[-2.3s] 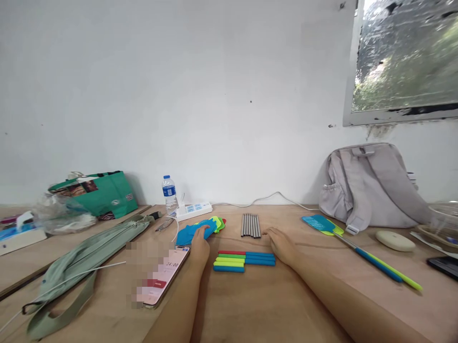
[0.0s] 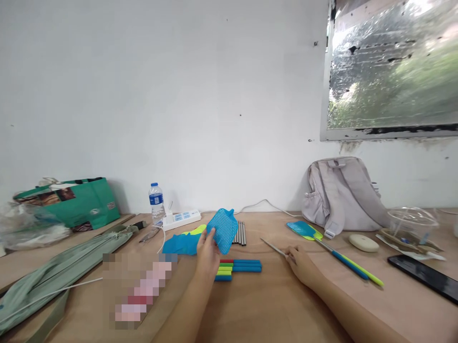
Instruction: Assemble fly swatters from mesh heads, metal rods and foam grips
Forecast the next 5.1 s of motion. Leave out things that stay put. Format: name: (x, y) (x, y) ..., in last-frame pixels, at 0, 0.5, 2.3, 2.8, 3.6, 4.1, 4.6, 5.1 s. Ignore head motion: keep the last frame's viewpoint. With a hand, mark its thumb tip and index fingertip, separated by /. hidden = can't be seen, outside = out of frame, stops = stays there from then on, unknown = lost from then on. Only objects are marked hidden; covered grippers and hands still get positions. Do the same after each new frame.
blue mesh swatter head: (223, 230) (223, 243) hidden (229, 243) (246, 212) (251, 210) (306, 223) (345, 243)
telescopic metal rod: (274, 248) (269, 243) (280, 259) (270, 256) (273, 239) (276, 239) (286, 248) (290, 254)
blue foam grip: (221, 278) (221, 278) (221, 278) (221, 278) (225, 278) (228, 282) (257, 275) (252, 267)
right hand: (288, 255)/(286, 257) (286, 250)/(288, 258) (287, 261)/(295, 266) (278, 258)/(278, 265) (285, 248)/(281, 254) (284, 248)/(281, 255) (281, 250)/(280, 253) (283, 252)/(280, 258)

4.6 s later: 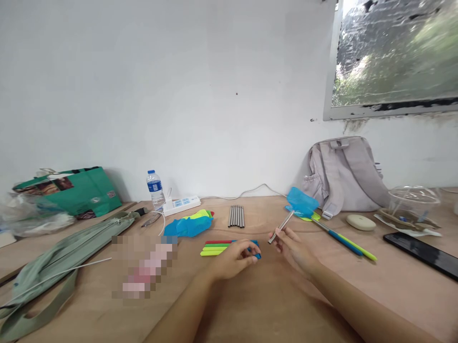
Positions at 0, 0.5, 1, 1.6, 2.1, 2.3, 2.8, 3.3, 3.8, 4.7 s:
blue mesh swatter head: (302, 203) (340, 221) (340, 221) (338, 229) (294, 221) (294, 220) (324, 235) (321, 240) (321, 240) (278, 238)
telescopic metal rod: (281, 228) (284, 234) (286, 236) (288, 245) (262, 233) (260, 233) (277, 247) (276, 257) (269, 250) (256, 239)
blue foam grip: (253, 253) (248, 246) (248, 247) (257, 253) (240, 243) (239, 243) (256, 252) (266, 260) (256, 253) (241, 242)
left hand: (257, 260)/(261, 257) (254, 247)/(257, 243) (256, 247)/(256, 245) (265, 256)/(266, 255) (249, 242)/(250, 239) (247, 241)/(249, 237) (264, 255)/(263, 252) (270, 262)/(269, 259) (269, 262)/(269, 261) (251, 243)/(248, 241)
right hand: (276, 230)/(276, 233) (278, 232)/(275, 237) (281, 230)/(276, 239) (272, 241)/(255, 238) (264, 261)/(257, 253) (269, 254)/(258, 237) (275, 250)/(277, 252) (277, 255)/(277, 262) (277, 258)/(275, 261) (275, 246)/(265, 228)

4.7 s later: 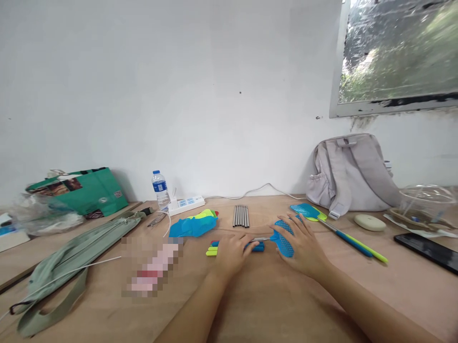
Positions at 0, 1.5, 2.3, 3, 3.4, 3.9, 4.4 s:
blue mesh swatter head: (284, 238) (333, 262) (332, 256) (285, 246) (291, 239) (295, 234) hidden
telescopic metal rod: (262, 239) (278, 252) (278, 244) (260, 243) (262, 240) (257, 230) (244, 218)
blue foam grip: (247, 242) (258, 251) (261, 243) (247, 245) (247, 240) hidden hidden
left hand: (257, 243)/(254, 241) (262, 256)/(255, 254) (267, 249)/(266, 244) (258, 247)/(252, 243) (255, 242)/(249, 242) (235, 235)/(231, 234) (222, 226)/(219, 226)
right hand: (281, 246)/(271, 228) (280, 257)/(285, 262) (283, 249)/(282, 254) (270, 252)/(265, 246) (279, 247)/(271, 243) (289, 238)/(280, 234) (296, 236)/(291, 237)

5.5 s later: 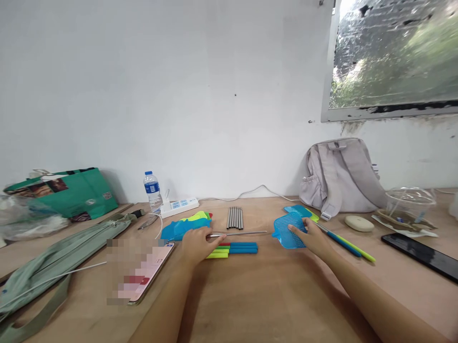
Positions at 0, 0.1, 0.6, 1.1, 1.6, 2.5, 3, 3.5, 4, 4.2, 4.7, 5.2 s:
blue mesh swatter head: (290, 231) (290, 231) (287, 230) (287, 229) (288, 228) (288, 230) (289, 230) (289, 229) (289, 230) (289, 230) (292, 228) (312, 232)
telescopic metal rod: (240, 233) (239, 234) (238, 233) (237, 233) (239, 232) (239, 234) (240, 234) (242, 234) (242, 235) (243, 235) (246, 234) (260, 237)
blue foam grip: hidden hidden hidden hidden hidden hidden hidden hidden hidden hidden (193, 242) (207, 246)
left hand: (223, 235)/(211, 242) (223, 235)/(211, 242) (224, 235)/(211, 243) (224, 235)/(212, 244) (224, 234)/(214, 243) (225, 235)/(214, 244) (226, 236)/(215, 245) (227, 235)/(216, 243) (228, 236)/(215, 243) (228, 236)/(215, 244) (234, 236)/(220, 246) (247, 239)/(234, 248)
right hand: (290, 225)/(295, 224) (290, 224)/(294, 223) (288, 223)/(291, 223) (289, 223)/(292, 223) (290, 222)/(294, 223) (290, 223)/(295, 224) (290, 224)/(295, 224) (290, 222)/(295, 223) (290, 223)/(295, 225) (289, 224)/(296, 224) (289, 224)/(298, 220) (269, 246)/(262, 229)

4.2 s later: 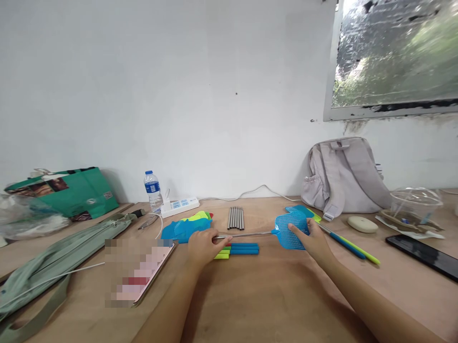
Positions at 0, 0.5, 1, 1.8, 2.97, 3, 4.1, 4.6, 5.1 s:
blue mesh swatter head: (291, 231) (294, 229) (314, 233) (342, 251) (383, 227) (384, 227) (385, 229) (397, 237) (385, 235)
telescopic metal rod: (244, 235) (247, 235) (261, 237) (266, 244) (275, 233) (276, 232) (283, 227) (274, 234) (264, 234)
blue foam grip: hidden (194, 242) (207, 246) hidden hidden hidden (199, 227) (170, 234) (161, 236)
left hand: (229, 236)/(216, 244) (235, 236)/(221, 246) (248, 239)/(235, 248) (237, 243)/(226, 245) (208, 237)/(199, 245) (208, 237)/(198, 245) (210, 228)/(202, 230) (228, 235)/(220, 237) (215, 235)/(215, 238)
right hand: (291, 224)/(298, 224) (290, 225)/(300, 221) (270, 247)/(264, 229) (280, 243)/(278, 246) (316, 226)/(318, 232) (317, 226)/(319, 232) (303, 228)/(307, 233) (291, 234)/(295, 241) (291, 234)/(293, 239)

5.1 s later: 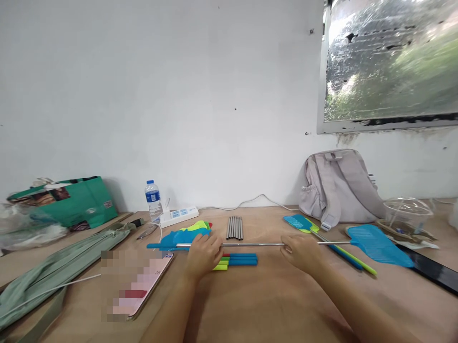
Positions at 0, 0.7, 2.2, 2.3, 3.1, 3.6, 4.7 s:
blue mesh swatter head: (378, 245) (383, 229) (372, 226) (367, 227) (329, 225) (327, 224) (297, 225)
telescopic metal rod: (263, 244) (275, 236) (265, 233) (261, 234) (251, 233) (248, 232) (245, 236)
blue foam grip: (162, 246) (186, 242) (173, 241) (168, 241) (183, 240) (181, 241) (209, 244)
left hand: (215, 245)/(214, 248) (190, 236)/(186, 244) (180, 235)/(174, 245) (175, 234)/(169, 245) (187, 238)/(185, 243) (188, 238)/(183, 245) (212, 244)/(211, 248)
right hand: (290, 244)/(292, 249) (303, 238)/(302, 234) unknown

